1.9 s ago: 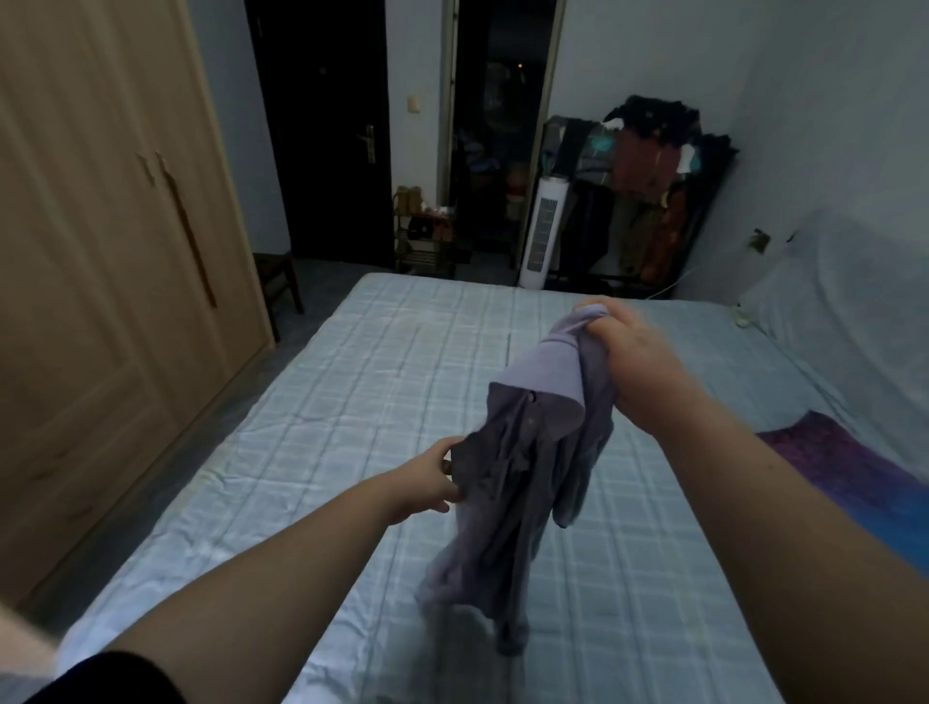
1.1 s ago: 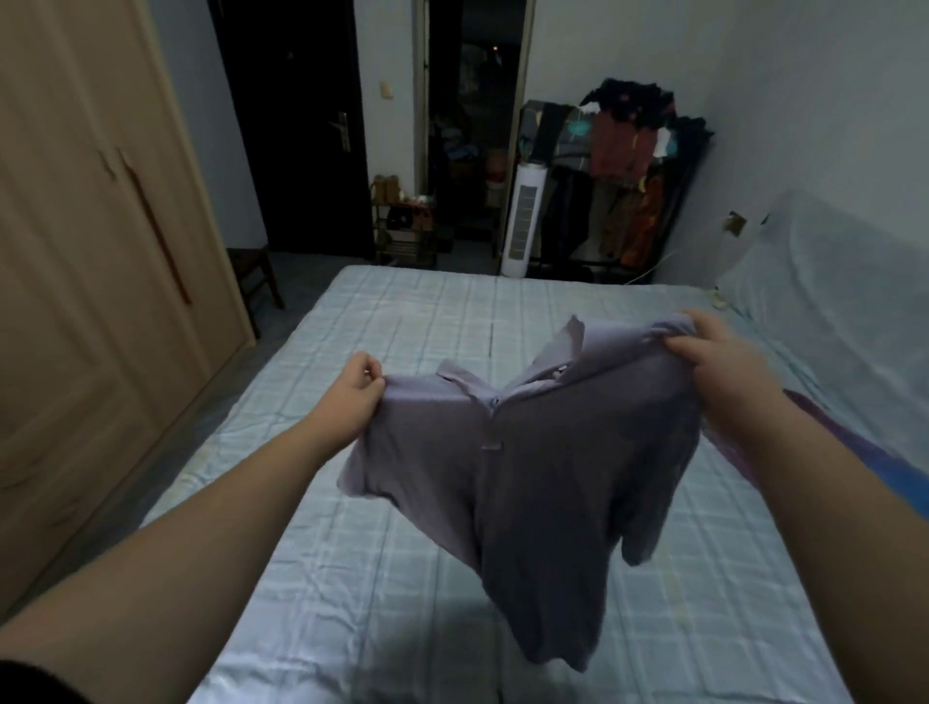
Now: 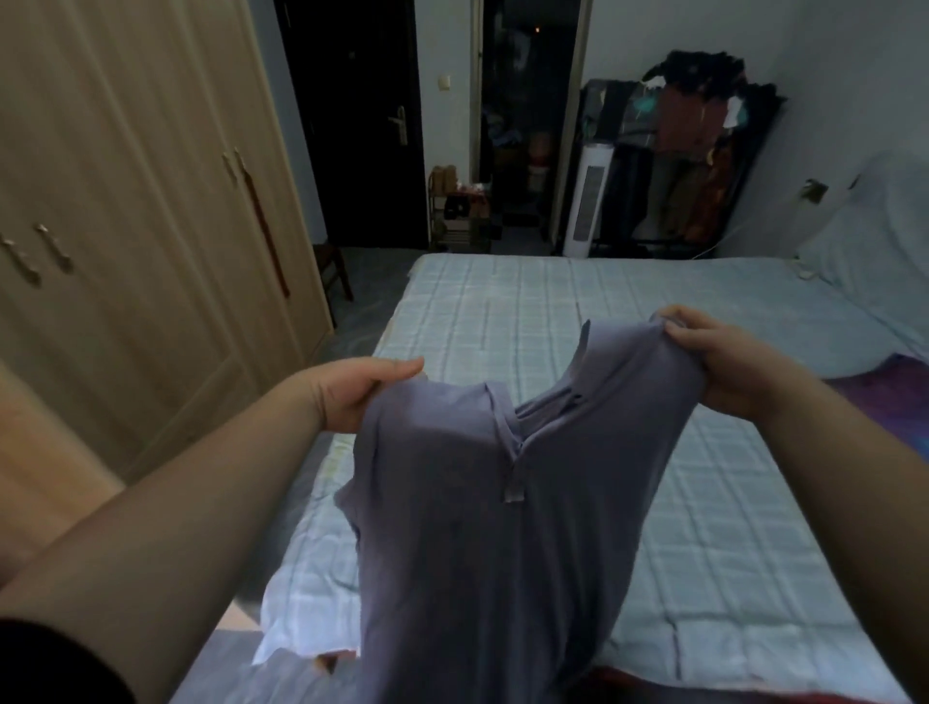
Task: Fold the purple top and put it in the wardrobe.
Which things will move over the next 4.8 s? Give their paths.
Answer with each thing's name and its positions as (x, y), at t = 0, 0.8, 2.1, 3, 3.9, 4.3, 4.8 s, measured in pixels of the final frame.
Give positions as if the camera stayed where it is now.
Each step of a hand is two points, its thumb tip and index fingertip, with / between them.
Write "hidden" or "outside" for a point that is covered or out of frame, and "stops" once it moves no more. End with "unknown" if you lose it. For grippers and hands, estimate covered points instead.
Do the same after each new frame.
purple polo shirt: (508, 544) (523, 576) (528, 451) (527, 461) (523, 461) (529, 472) (535, 463)
left hand: (434, 383)/(440, 402) (462, 414)/(447, 439) (494, 370)/(498, 371) (502, 437)/(502, 424) (439, 550)/(463, 534) (425, 586)/(443, 570) (469, 508)/(478, 508)
right hand: (657, 330)/(650, 334) (684, 384)/(679, 365) (580, 369)/(584, 370) (562, 460)/(561, 444) (622, 574)/(604, 560) (645, 607)/(635, 594) (645, 549)/(639, 542)

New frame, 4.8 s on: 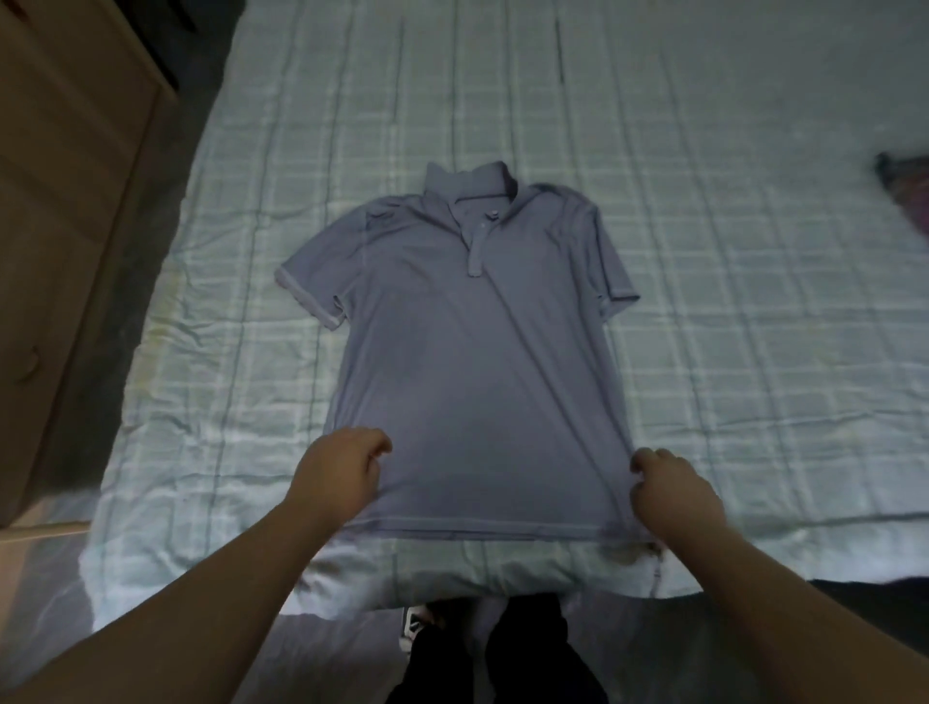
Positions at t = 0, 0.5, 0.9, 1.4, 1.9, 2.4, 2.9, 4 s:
purple polo shirt: (479, 363) (485, 350) (497, 325) (524, 301) (525, 270) (532, 263) (556, 289) (447, 303)
left hand: (365, 458)/(385, 447) (538, 322)/(545, 302) (597, 289)/(589, 264) (634, 291)/(634, 271) (644, 254)/(660, 237) (666, 245)/(669, 243) (632, 209)/(635, 201) (300, 273)/(283, 278)
right hand: (643, 485)/(633, 469) (634, 308)/(642, 297) (650, 269)/(652, 277) (692, 242)/(685, 260) (660, 272)/(678, 241) (663, 282)/(673, 297) (643, 281)/(658, 279) (352, 272)/(356, 249)

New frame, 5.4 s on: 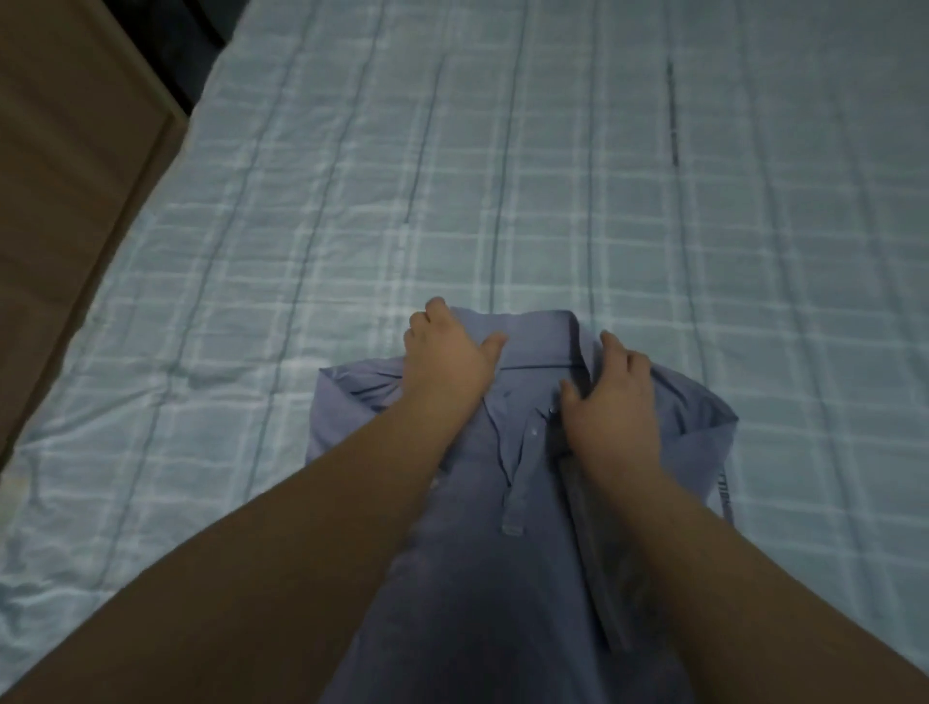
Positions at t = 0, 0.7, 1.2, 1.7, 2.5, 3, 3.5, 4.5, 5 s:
purple polo shirt: (508, 581) (509, 612) (510, 624) outside outside outside outside (504, 671) (501, 616)
left hand: (498, 334)/(441, 301) (466, 381)/(485, 367) (464, 451)/(471, 411) (421, 579)/(434, 515) outside outside outside (219, 474)/(241, 484) (296, 470)/(276, 418)
right hand: (571, 381)/(604, 337) (653, 418)/(622, 383) (598, 458)/(596, 406) (586, 633)/(587, 562) outside outside outside (858, 554)/(855, 549) (717, 484)/(747, 443)

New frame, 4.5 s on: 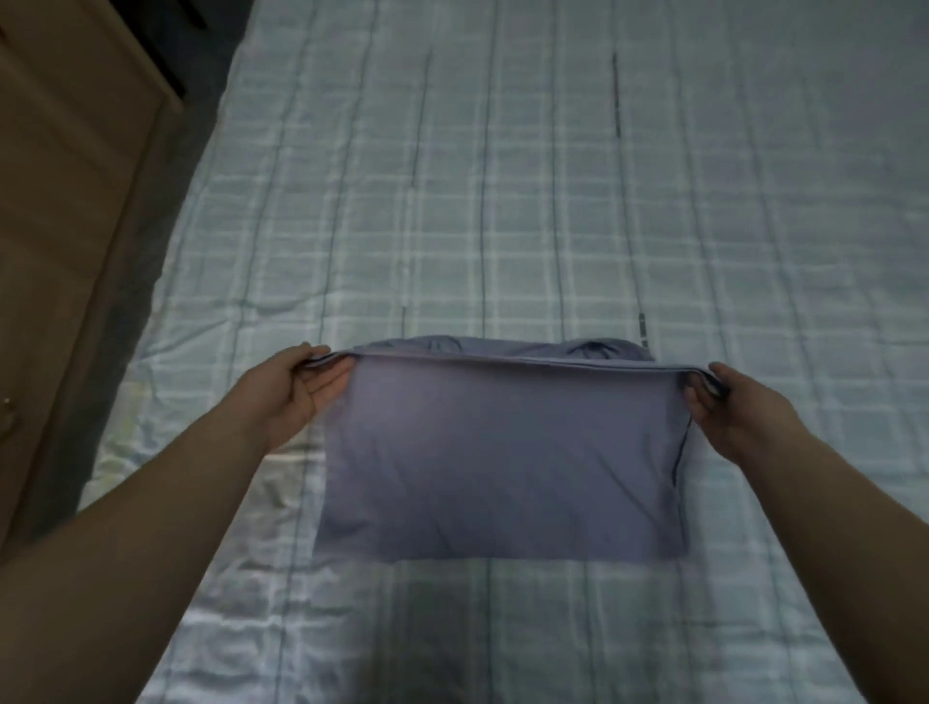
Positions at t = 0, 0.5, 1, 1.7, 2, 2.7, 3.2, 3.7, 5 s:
purple polo shirt: (505, 453) (501, 441) (507, 445) (507, 445) (507, 445) (506, 451) (499, 449) (503, 441) (458, 517)
left hand: (313, 350)/(330, 355) (354, 360)/(336, 325) (409, 393)/(405, 358) (397, 485)/(392, 445) (397, 484)/(391, 442) (488, 367)/(494, 331) (489, 363)/(484, 352) (495, 347)/(481, 345) (337, 423)/(336, 429)
right hand: (712, 374)/(709, 368) (637, 350)/(658, 326) (586, 383)/(595, 351) (573, 499)/(579, 457) (573, 498)/(582, 456) (509, 543)/(503, 564) (487, 527)/(494, 537) (493, 531)/(503, 539) (592, 426)/(593, 432)

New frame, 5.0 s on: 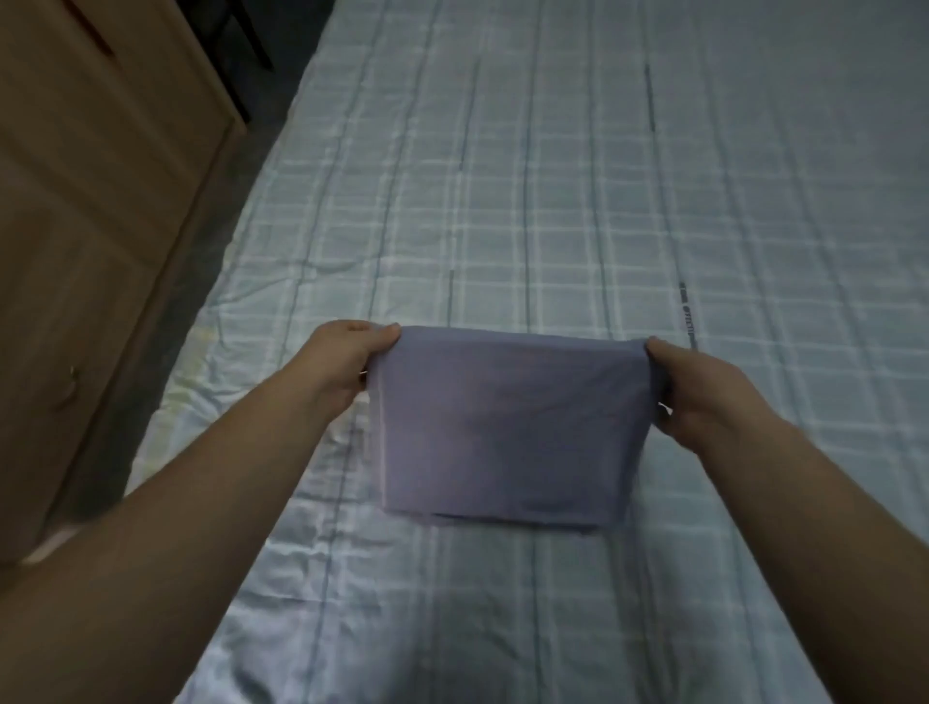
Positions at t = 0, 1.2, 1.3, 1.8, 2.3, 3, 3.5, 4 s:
purple polo shirt: (511, 428) (505, 399) (506, 406) (511, 420) (511, 421) (511, 421) (511, 421) (527, 417)
left hand: (401, 332)/(400, 340) (403, 443)/(393, 452) (400, 449)/(390, 458) (401, 478)/(373, 462) (478, 427)/(474, 388) (464, 386)/(452, 350) (540, 447)/(537, 407) (582, 388)/(579, 368)
right hand: (642, 339)/(644, 345) (601, 451)/(612, 463) (605, 465)/(612, 473) (617, 481)/(632, 475) (561, 461)/(571, 421) (553, 382)/(571, 352) (592, 479)/(605, 438) (617, 484)/(622, 469)

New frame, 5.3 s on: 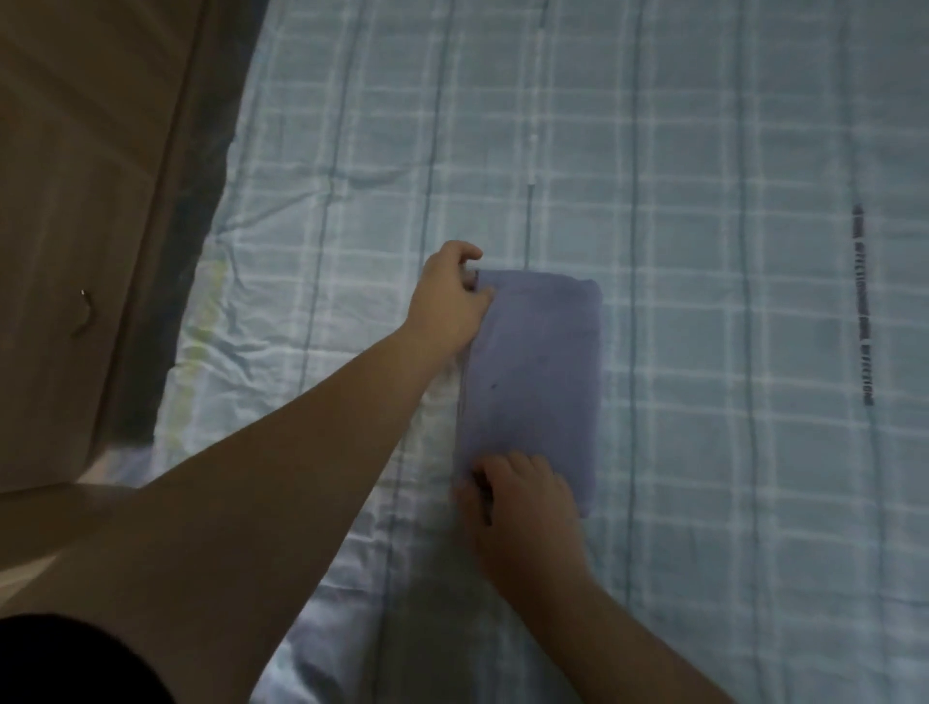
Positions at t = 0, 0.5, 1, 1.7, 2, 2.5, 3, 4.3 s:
purple polo shirt: (530, 392) (532, 389) (532, 389) (525, 397) (535, 392) outside hidden hidden
left hand: (487, 289)/(478, 260) (547, 442)/(547, 392) (549, 358)/(561, 307) (549, 312)/(539, 281) (509, 307)/(482, 297) unknown
right hand: (471, 479)/(486, 497) (550, 448)/(553, 397) (564, 477)/(577, 420) (550, 482)/(578, 482) (610, 494)/(614, 493) (767, 566)/(726, 656) unknown

